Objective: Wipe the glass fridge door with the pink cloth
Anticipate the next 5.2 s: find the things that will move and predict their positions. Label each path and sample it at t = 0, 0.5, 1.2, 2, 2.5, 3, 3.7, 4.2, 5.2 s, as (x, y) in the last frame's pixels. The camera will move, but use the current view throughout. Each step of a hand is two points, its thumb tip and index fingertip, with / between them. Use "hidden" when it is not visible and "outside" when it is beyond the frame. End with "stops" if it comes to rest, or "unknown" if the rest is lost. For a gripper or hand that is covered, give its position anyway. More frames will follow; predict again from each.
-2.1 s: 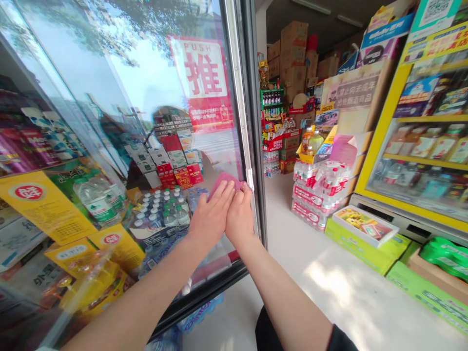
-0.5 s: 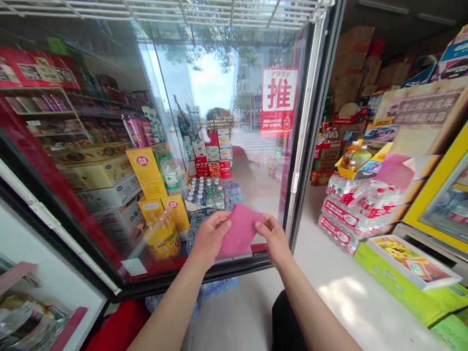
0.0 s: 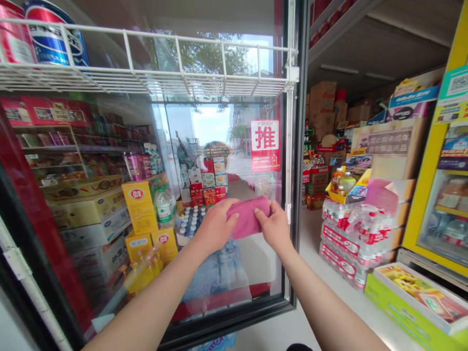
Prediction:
pink cloth: (249, 216) (248, 189) (228, 179) (241, 183) (161, 185) (119, 193) (268, 169) (231, 166) (100, 177)
left hand: (236, 213)/(241, 201) (240, 182)/(234, 177) (197, 205)/(191, 182) (117, 251)/(96, 233) (114, 259)/(89, 239) (124, 253)/(96, 232) (176, 236)/(159, 214) (147, 244)/(128, 223) (57, 280)/(23, 260)
right hand: (256, 208)/(259, 208) (254, 190)/(248, 185) (215, 192)/(219, 170) (227, 195)/(232, 175) (139, 202)/(144, 175) (112, 216)/(96, 194) (251, 177)/(258, 156) (215, 174)/(227, 152) (77, 198)/(67, 168)

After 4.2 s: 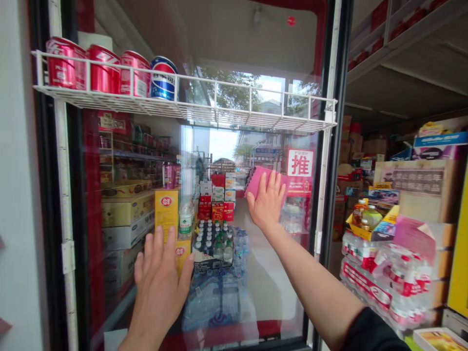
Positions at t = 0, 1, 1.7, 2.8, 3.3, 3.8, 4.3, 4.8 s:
pink cloth: (267, 186) (153, 183) (113, 229) (233, 251) (118, 267) (175, 265) (267, 251) (172, 258)
left hand: (187, 255)/(172, 230) (107, 278)/(85, 253) (86, 327)/(59, 303) (125, 306)/(100, 289) (104, 323)/(68, 313) (132, 322)/(108, 305) (139, 327)/(117, 307) (137, 327)/(112, 310)
right hand: (250, 192)/(264, 173) (131, 200)/(132, 172) (94, 252)/(79, 231) (228, 273)/(211, 264) (116, 300)/(87, 289) (172, 293)/(149, 282) (260, 275)/(250, 264) (163, 284)/(147, 270)

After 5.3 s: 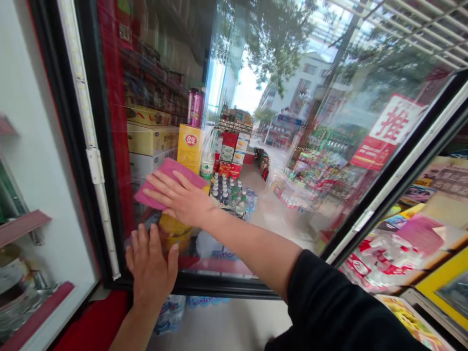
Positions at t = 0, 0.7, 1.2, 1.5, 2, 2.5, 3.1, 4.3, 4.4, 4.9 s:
pink cloth: (170, 186) (322, 215) (207, 178) (206, 180) (307, 189) (310, 185) (277, 163) (297, 141) (269, 148) (336, 151)
left hand: (175, 244)/(152, 225) (207, 247)/(192, 224) (209, 231)/(188, 201) (212, 226)/(189, 194) (262, 228)/(244, 198) (268, 220)/(252, 187) (284, 202)/(269, 168) unknown
right hand: (168, 205)/(146, 189) (296, 218)/(307, 203) (195, 194)/(192, 173) (204, 196)/(187, 179) (286, 199)/(295, 180) (287, 184)/(307, 169) (264, 181)/(263, 158) (278, 154)/(286, 128) (260, 166)/(254, 144) (309, 163)/(324, 137)

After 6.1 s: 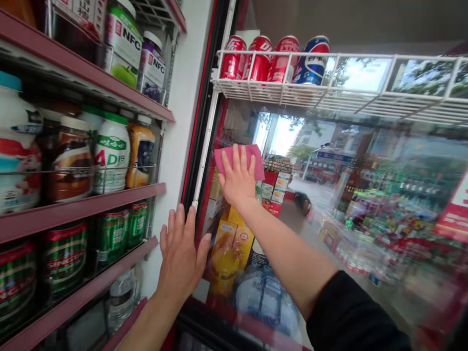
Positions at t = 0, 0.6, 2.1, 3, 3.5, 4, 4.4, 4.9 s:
pink cloth: (239, 164) (223, 174) (211, 237) (210, 243) (268, 282) (366, 314) (283, 274) (248, 248)
left hand: (205, 234)/(193, 208) (188, 247)/(175, 221) (187, 268)/(175, 240) (196, 278)/(183, 252) (245, 300)/(232, 270) (269, 305)/(258, 274) (254, 318)/(242, 283) (254, 313)/(240, 279)
right hand: (220, 175)/(222, 152) (208, 183)/(207, 163) (197, 252)/(193, 233) (204, 261)/(193, 245) (263, 305)/(244, 289) (354, 336)/(334, 315) (274, 296)/(260, 278) (243, 269)/(228, 252)

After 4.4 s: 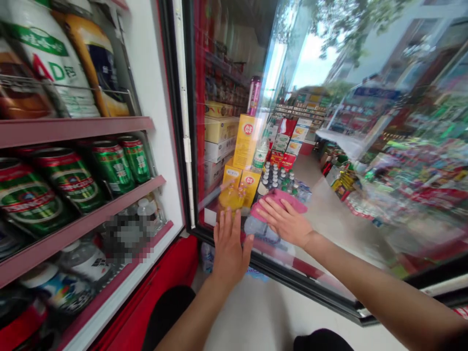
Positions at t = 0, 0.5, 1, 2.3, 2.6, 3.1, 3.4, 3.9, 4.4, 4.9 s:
pink cloth: (279, 207) (246, 185) (342, 215) (427, 194) outside (325, 134) (436, 151) outside (339, 87) (217, 95)
left hand: (248, 234)/(239, 211) (247, 231)/(236, 208) (293, 234)/(290, 205) (310, 226)/(314, 195) (304, 222)/(305, 191) (302, 218)/(302, 185) (301, 219)/(301, 187) (279, 216)/(276, 187) (241, 207)/(232, 181) (211, 205)/(197, 180)
right hand: (269, 222)/(256, 209) (241, 202)/(226, 188) (321, 229)/(317, 210) (379, 201)/(398, 176) (438, 142)/outside (303, 160)/(304, 129) (379, 170)/(402, 138) (458, 125)/outside (296, 101)/(326, 52) (202, 117)/(195, 83)

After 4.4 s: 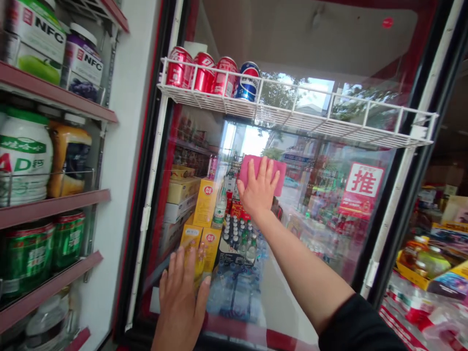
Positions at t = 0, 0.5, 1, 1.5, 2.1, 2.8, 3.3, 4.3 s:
pink cloth: (262, 176) (183, 174) (204, 201) (279, 235) (247, 228) (170, 218) (191, 226) (303, 242)
left hand: (202, 278)/(194, 250) (167, 284)/(156, 255) (185, 282)/(174, 253) (229, 289)/(221, 256) (211, 295)/(201, 263) (165, 306)/(152, 276) (181, 305)/(171, 273) (283, 281)/(277, 250)
right hand: (240, 181)/(251, 160) (168, 190)/(166, 167) (192, 223)/(183, 201) (266, 252)/(258, 233) (238, 248)/(226, 231) (165, 243)/(150, 225) (185, 250)/(170, 233) (291, 262)/(286, 242)

